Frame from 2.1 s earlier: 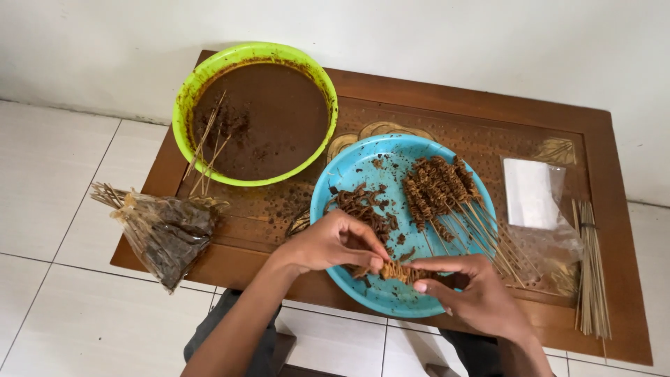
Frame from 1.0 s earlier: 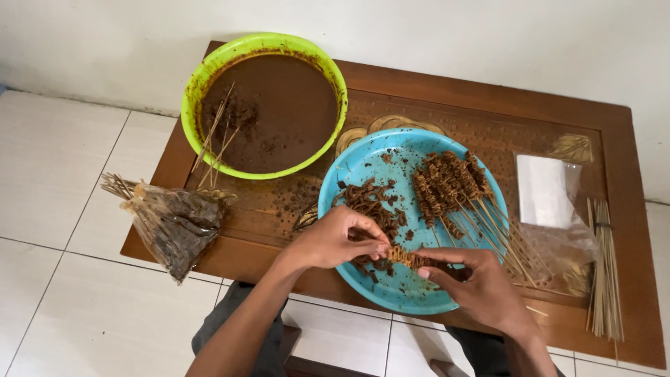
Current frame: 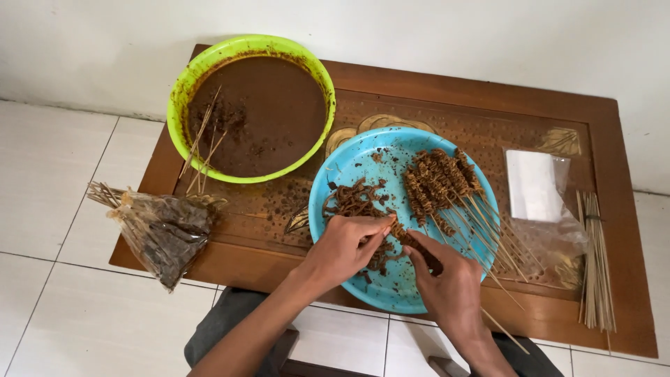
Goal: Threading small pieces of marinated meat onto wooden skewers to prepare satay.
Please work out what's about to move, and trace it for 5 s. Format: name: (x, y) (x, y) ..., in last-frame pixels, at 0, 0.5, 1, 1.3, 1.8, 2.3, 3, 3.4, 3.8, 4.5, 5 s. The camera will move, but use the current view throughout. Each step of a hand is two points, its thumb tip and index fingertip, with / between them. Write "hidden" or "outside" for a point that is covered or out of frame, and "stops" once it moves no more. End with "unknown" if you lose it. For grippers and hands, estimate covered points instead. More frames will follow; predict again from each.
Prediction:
wooden skewer filled with marinated meat: (419, 247) (425, 229) (425, 230) (424, 232) (422, 242) (420, 242) (420, 240) (420, 239) (421, 238) (421, 240) (419, 250)
left hand: (388, 233)/(397, 222) (386, 219)/(387, 179) (390, 226)/(391, 213) (384, 224)/(392, 219) (376, 226)/(370, 230) (380, 221)/(385, 222) (386, 230)/(387, 227) (388, 229)/(389, 223) (388, 229)/(388, 224) (382, 231)/(389, 229) (384, 238)/(388, 234)
right hand: (407, 254)/(412, 231) (417, 237)/(421, 218) (417, 239)/(420, 219) (418, 241)/(420, 222) (413, 252)/(414, 228) (413, 254)/(413, 231) (413, 250)/(413, 229) (413, 247)/(414, 227) (413, 247)/(413, 226) (415, 251)/(413, 230) (414, 262)/(409, 239)

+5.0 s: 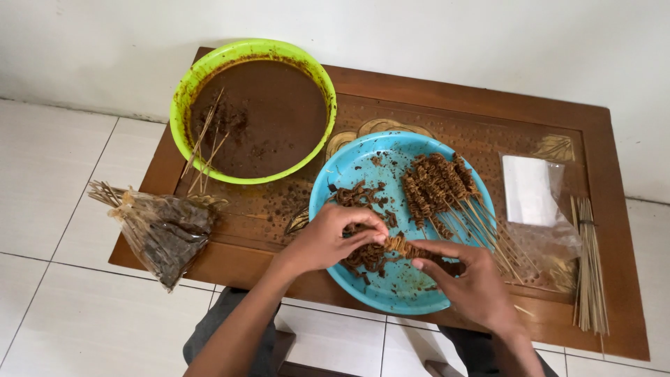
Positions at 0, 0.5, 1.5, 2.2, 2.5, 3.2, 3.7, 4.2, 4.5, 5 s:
wooden skewer filled with marinated meat: (419, 252) (420, 275) (420, 241) (425, 236) (424, 238) (421, 242) (421, 248) (419, 251) (416, 249) (450, 218)
left hand: (385, 239)/(388, 236) (387, 262)/(391, 265) (386, 240)/(390, 230) (388, 236)/(394, 220) (390, 232)/(391, 212) (391, 232)/(395, 223) (389, 233)/(390, 229) (392, 236)/(392, 229) (390, 232)/(392, 232) (372, 191)/(378, 181)
right hand: (414, 264)/(409, 241) (414, 284)/(403, 270) (414, 253)/(416, 231) (419, 247)/(422, 226) (419, 250)/(418, 229) (418, 253)/(416, 235) (419, 261)/(415, 242) (418, 263)/(409, 248) (412, 260)/(407, 246) (504, 206)/(448, 204)

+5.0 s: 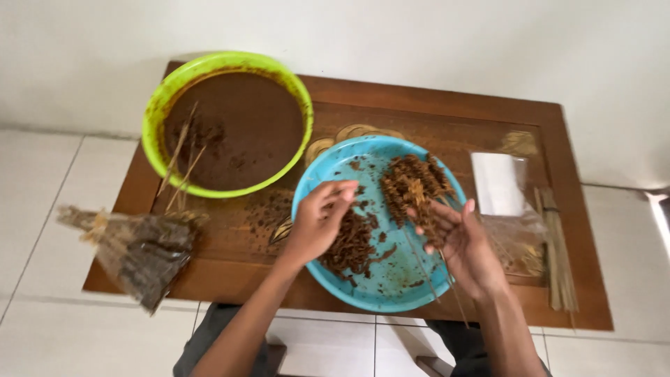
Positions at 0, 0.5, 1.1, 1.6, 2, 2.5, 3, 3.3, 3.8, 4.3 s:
wooden skewer filled with marinated meat: (426, 215) (459, 192) (447, 188) hidden hidden hidden hidden hidden hidden hidden
thin wooden skewer: hidden hidden hidden hidden hidden hidden hidden hidden (532, 239) (521, 192)
left hand: (351, 194)/(356, 185) (336, 198)/(342, 194) (334, 203)/(337, 197) (318, 203)/(318, 196) (319, 201)/(319, 194) (320, 205)/(320, 196) (321, 205)/(323, 197) (322, 206)/(323, 197) (322, 195)/(325, 190) (302, 206)/(311, 200)
right hand: (474, 200)/(423, 202) (458, 211)/(471, 176) (457, 184)/(473, 161) (558, 241)/(561, 247) (563, 248)/(557, 248) (560, 261)/(554, 266) (568, 283)/(554, 285) (569, 273)/(556, 264) (523, 233)/(528, 233) (536, 195)/(529, 178)

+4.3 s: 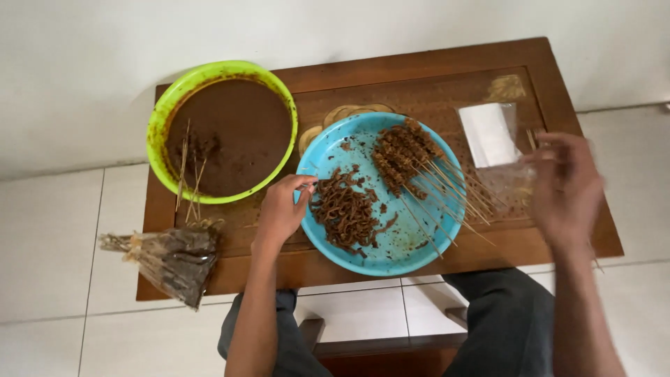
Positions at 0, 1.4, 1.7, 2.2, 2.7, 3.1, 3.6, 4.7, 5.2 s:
thin wooden skewer: (531, 154) (421, 161) (420, 161) (425, 162) (412, 168) (386, 194) (386, 194) (386, 201) (387, 202)
strip of marinated meat: hidden (333, 189) (342, 177) (349, 181) (344, 180) (331, 169) (338, 170) (362, 194) (364, 197)
left hand: (310, 189)/(318, 182) (333, 173)/(322, 144) (338, 168)/(331, 147) (351, 174)/(340, 160) (344, 167)/(351, 166) (327, 164)/(334, 161) (335, 170)/(340, 165) (360, 191)/(374, 200) (361, 200)/(365, 200)
right hand: (548, 156)/(538, 139) (434, 164)/(415, 165) (427, 172)/(413, 163) (428, 175)/(419, 166) (418, 183)/(404, 172) (390, 203)/(383, 190) (394, 206)/(382, 187) (391, 207)/(383, 198) (392, 205)/(384, 204)

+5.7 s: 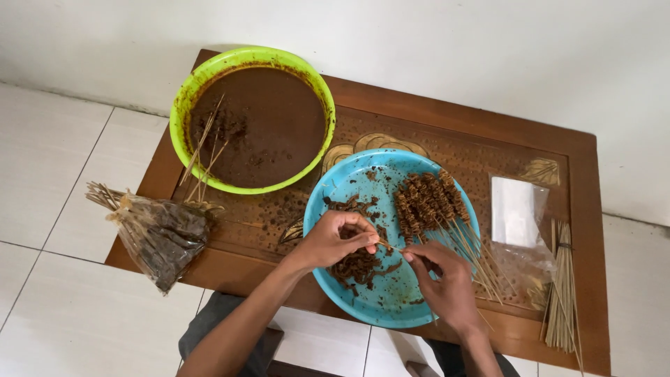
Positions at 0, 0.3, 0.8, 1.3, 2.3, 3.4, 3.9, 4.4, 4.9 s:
left hand: (379, 238)/(378, 242) (371, 231)/(375, 240) (375, 237)/(378, 230) (378, 235)/(373, 232) (365, 229)/(366, 236) (377, 240)/(370, 255) (378, 233)/(378, 231) (380, 233)/(379, 229) (381, 248)/(383, 237)
right hand: (407, 257)/(401, 250) (409, 259)/(403, 252) (410, 256)/(408, 246) (405, 257)/(403, 246) (412, 257)/(408, 246) (417, 263)/(410, 254) (406, 259)/(406, 246) (407, 257)/(409, 244) (413, 271)/(414, 256)

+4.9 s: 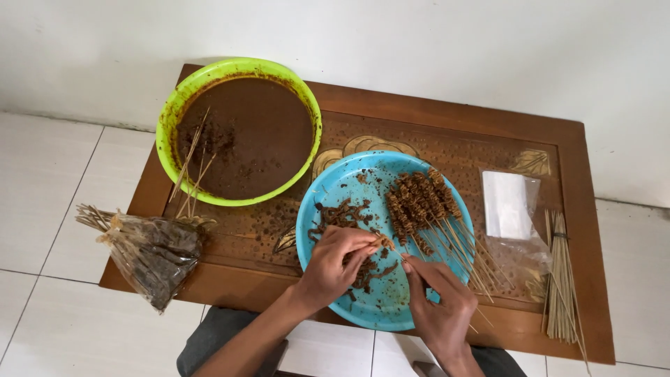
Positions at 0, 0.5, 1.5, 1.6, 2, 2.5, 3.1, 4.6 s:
strip of marinated meat: (384, 242) (381, 235) (376, 251) (376, 251) (376, 250) (376, 259) (379, 253) (380, 239)
left hand: (373, 251)/(374, 240) (371, 241)/(375, 235) (364, 241)/(369, 243) (363, 241)/(369, 241) (361, 240)/(368, 243) (371, 254)/(364, 248) (371, 248)/(370, 249) (375, 242)/(368, 243)

